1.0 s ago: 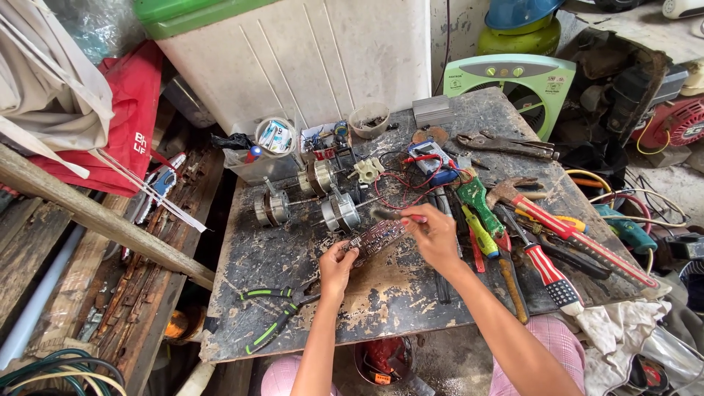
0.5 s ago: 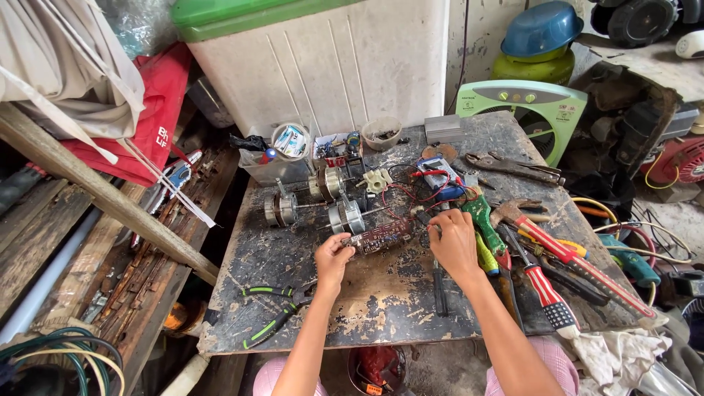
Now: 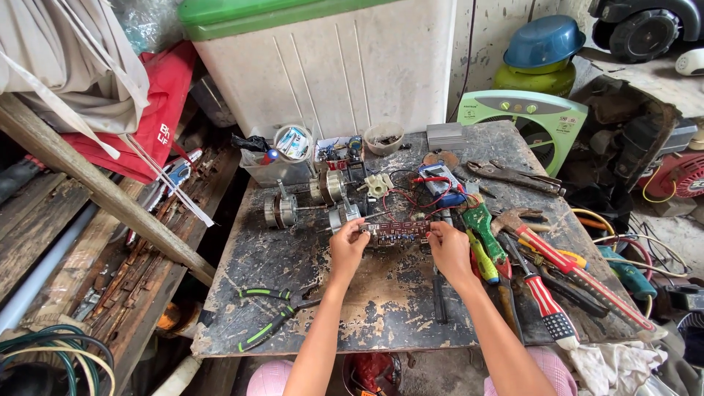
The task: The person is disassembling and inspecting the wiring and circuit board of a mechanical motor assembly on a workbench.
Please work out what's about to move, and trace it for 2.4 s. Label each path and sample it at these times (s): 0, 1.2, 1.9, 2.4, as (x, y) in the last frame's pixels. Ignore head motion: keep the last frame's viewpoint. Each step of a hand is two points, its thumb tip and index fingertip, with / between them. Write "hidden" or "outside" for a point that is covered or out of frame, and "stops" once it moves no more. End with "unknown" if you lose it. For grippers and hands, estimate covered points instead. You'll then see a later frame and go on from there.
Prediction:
left hand: (369, 237)/(367, 220) (365, 241)/(362, 241) stops
right hand: (430, 235)/(429, 228) (416, 248)/(421, 221) (427, 246)/(424, 242) (426, 247)/(423, 243)

